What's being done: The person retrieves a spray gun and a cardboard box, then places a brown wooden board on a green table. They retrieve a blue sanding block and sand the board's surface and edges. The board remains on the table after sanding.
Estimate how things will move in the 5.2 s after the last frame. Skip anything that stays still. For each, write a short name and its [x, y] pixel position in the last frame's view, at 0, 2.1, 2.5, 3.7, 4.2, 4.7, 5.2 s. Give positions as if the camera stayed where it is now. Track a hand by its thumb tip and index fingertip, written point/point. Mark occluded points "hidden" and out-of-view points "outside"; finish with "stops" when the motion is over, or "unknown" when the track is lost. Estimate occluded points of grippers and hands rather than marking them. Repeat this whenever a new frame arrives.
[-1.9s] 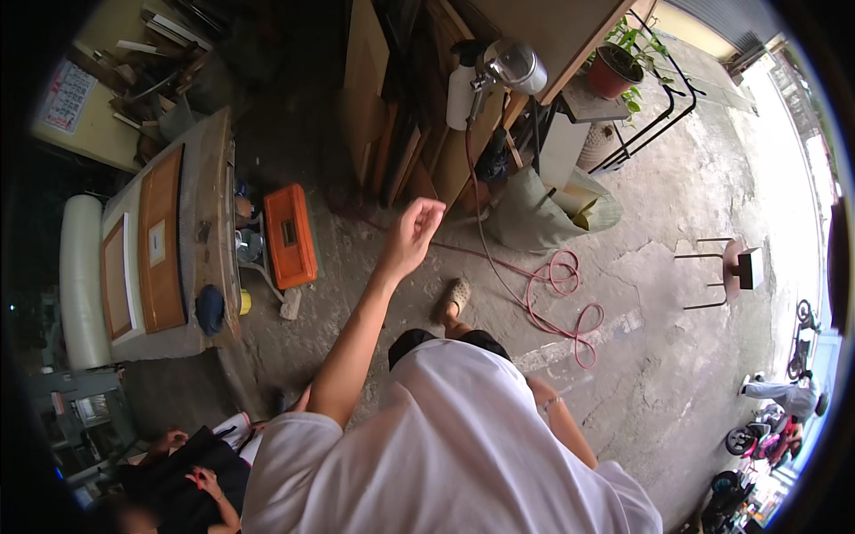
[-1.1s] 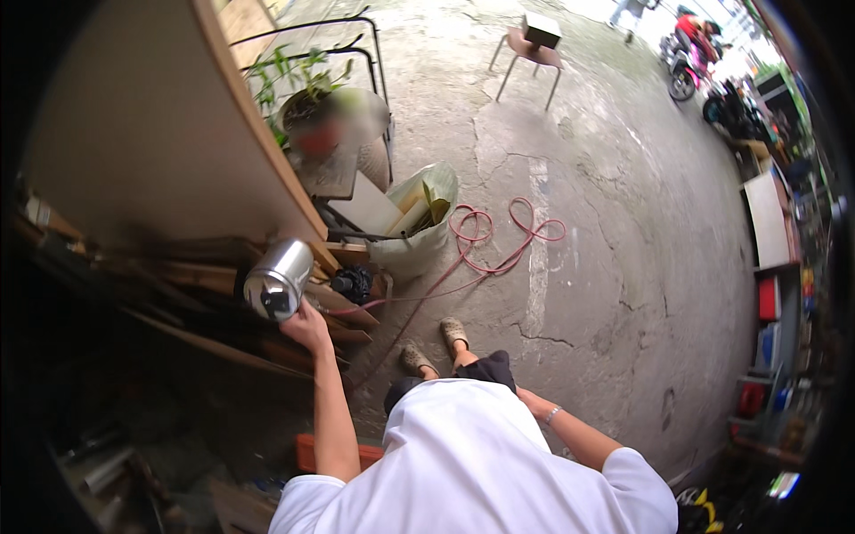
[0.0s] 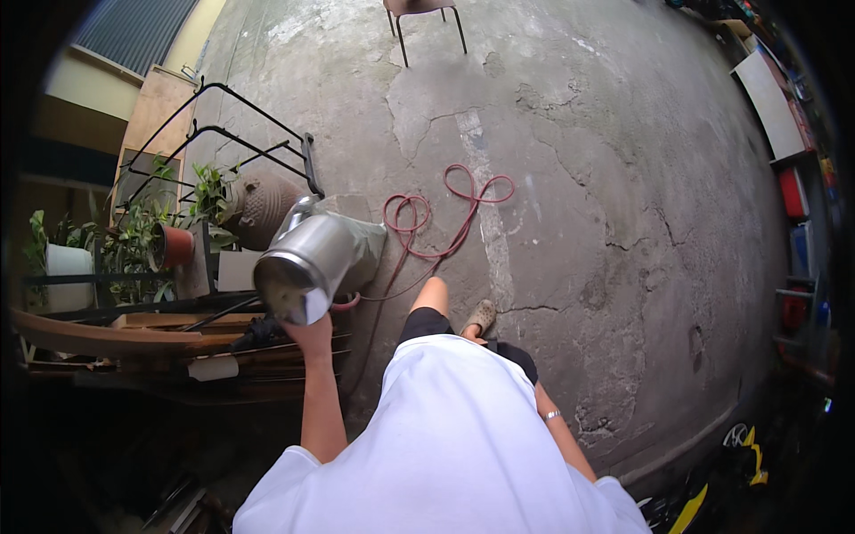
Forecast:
silver paint spray gun: [305, 264] outside outside outside outside outside outside
red air hose: [434, 238] [352, 121] [350, 69] [314, 40] [317, 15] [325, 34] [322, 4]
left hand: [307, 287]/[289, 277] [304, 66]/[304, 74] [273, 19]/[271, 28] outside outside outside outside
right hand: [533, 369]/[535, 365] outside outside outside/[317, 3] outside outside/[345, 3] outside

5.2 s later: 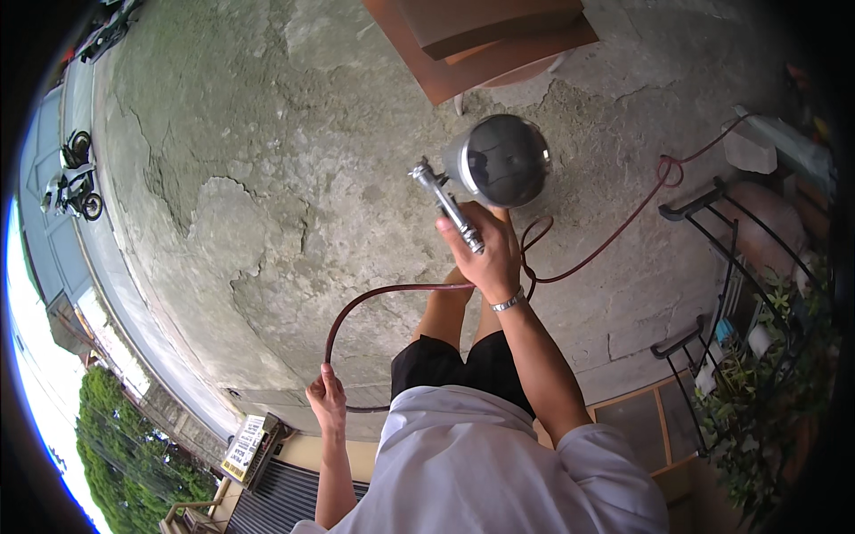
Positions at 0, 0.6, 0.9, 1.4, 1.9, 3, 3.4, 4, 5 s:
silver paint spray gun: [477, 178] [717, 128] [595, 127] [628, 102] [647, 128] [702, 153] [496, 199] [726, 234] [539, 112]
red air hose: [394, 288] [485, 221] [431, 248] [430, 235] [425, 237] [443, 235] [377, 258] [489, 260] [475, 212]
left hand: [324, 363]/[337, 393] [375, 334]/[376, 365] [327, 332]/[334, 368] [321, 315]/[322, 349] [308, 311]/[311, 345] [317, 298]/[318, 331] [302, 298]/[304, 332] [379, 287]/[371, 298] [410, 275]/[419, 285]
right hand: [443, 217]/[456, 214] [671, 115]/[659, 122] [546, 151]/[544, 159] [569, 128]/[566, 140] [583, 142]/[574, 158] [644, 149]/[624, 163] [447, 236]/[462, 237] [680, 237]/[666, 228] [470, 186]/[512, 151]

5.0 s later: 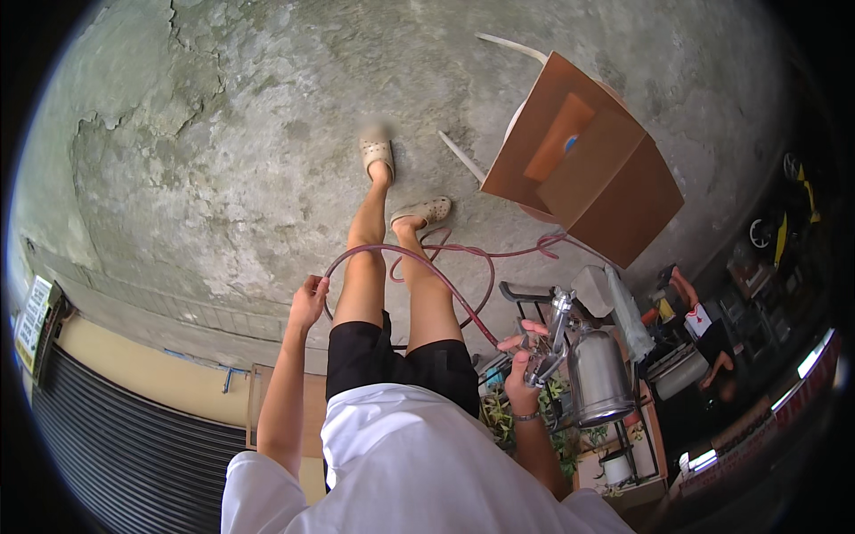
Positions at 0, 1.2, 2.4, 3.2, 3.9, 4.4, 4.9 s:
silver paint spray gun: [578, 360] [587, 341] [595, 338] [571, 387] [662, 384] [738, 328] [771, 305]
red air hose: [414, 256] [457, 239] [447, 228] [507, 311] [643, 354] [596, 244] [645, 245]
left hand: [325, 277]/[323, 283] [484, 159]/[477, 169] [536, 156]/[526, 161] [357, 252]/[342, 275] [503, 284]/[492, 286] [545, 280]/[537, 287] [617, 276]/[615, 278]
right hand: [518, 357]/[532, 326] [541, 334]/[551, 314] [547, 330]/[555, 308] [527, 383]/[540, 352] [651, 377]/[653, 362] [720, 333]/[717, 316] [746, 324]/[746, 304]

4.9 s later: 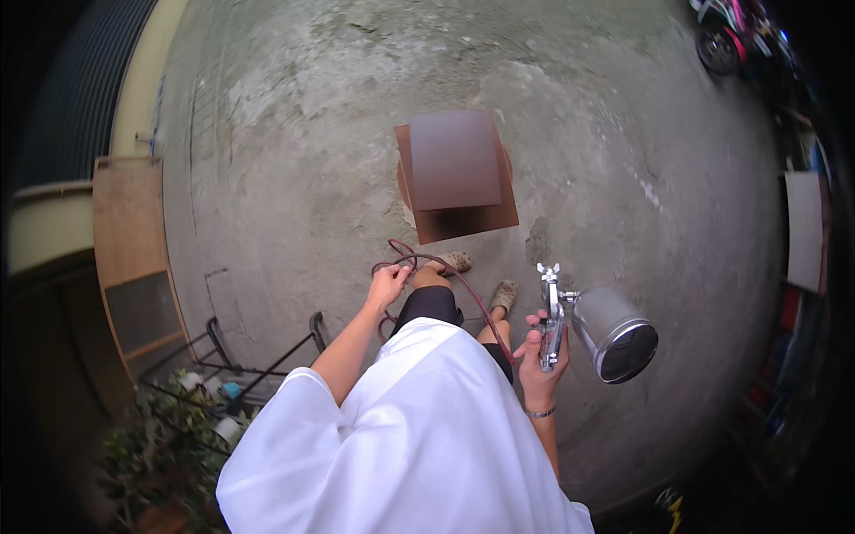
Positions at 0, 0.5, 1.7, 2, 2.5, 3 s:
silver paint spray gun: [588, 327] [550, 235] outside outside outside outside
red air hose: [454, 274] [487, 376] outside outside outside outside
left hand: [409, 267]/[405, 283] [465, 378]/[473, 381] outside outside outside outside
right hand: [534, 329]/[541, 315] [541, 416]/[517, 380] outside outside outside outside

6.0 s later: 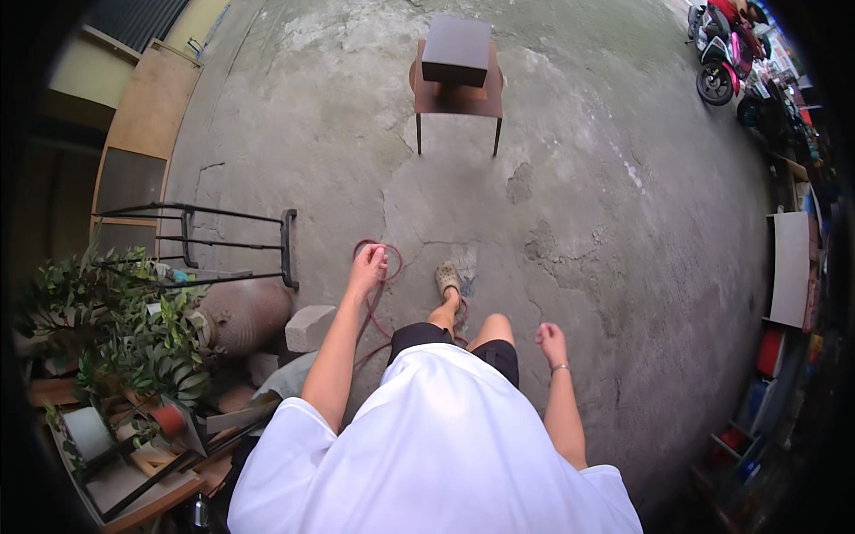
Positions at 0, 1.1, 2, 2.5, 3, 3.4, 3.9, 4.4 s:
brown box: [457, 51] [457, 51] [458, 50] [458, 46] [456, 34] [453, 27] [456, 31] [455, 19]
left hand: [381, 246]/[386, 246] [395, 60]/[403, 76] [413, 46]/[427, 65] [407, 44]/[422, 61] [401, 39]/[419, 57] [390, 39]/[408, 57] [382, 55]/[404, 73] [394, 62]/[418, 76]
right hand: [541, 320]/[539, 321] [505, 61]/[490, 75] [500, 57]/[487, 69] [498, 53]/[487, 64] [498, 40]/[487, 51] [496, 25]/[486, 42] [503, 15]/[493, 39] [491, 6]/[479, 24]

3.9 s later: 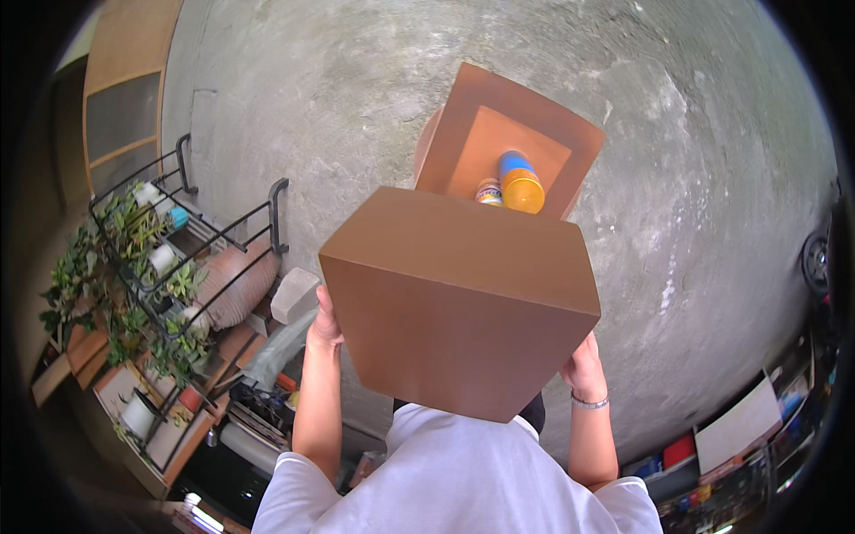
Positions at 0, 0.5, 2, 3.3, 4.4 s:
brown box: [458, 304] [407, 413] [458, 524] [466, 524] [431, 519]
left hand: [312, 291]/[364, 268] [314, 387]/[365, 340] [471, 513]/[465, 485] [501, 511]/[492, 495] [452, 510]/[449, 497]
right hand: [579, 329]/[550, 282] [534, 378]/[513, 318] [436, 511]/[435, 473] [447, 528]/[437, 507] [421, 526]/[413, 508]

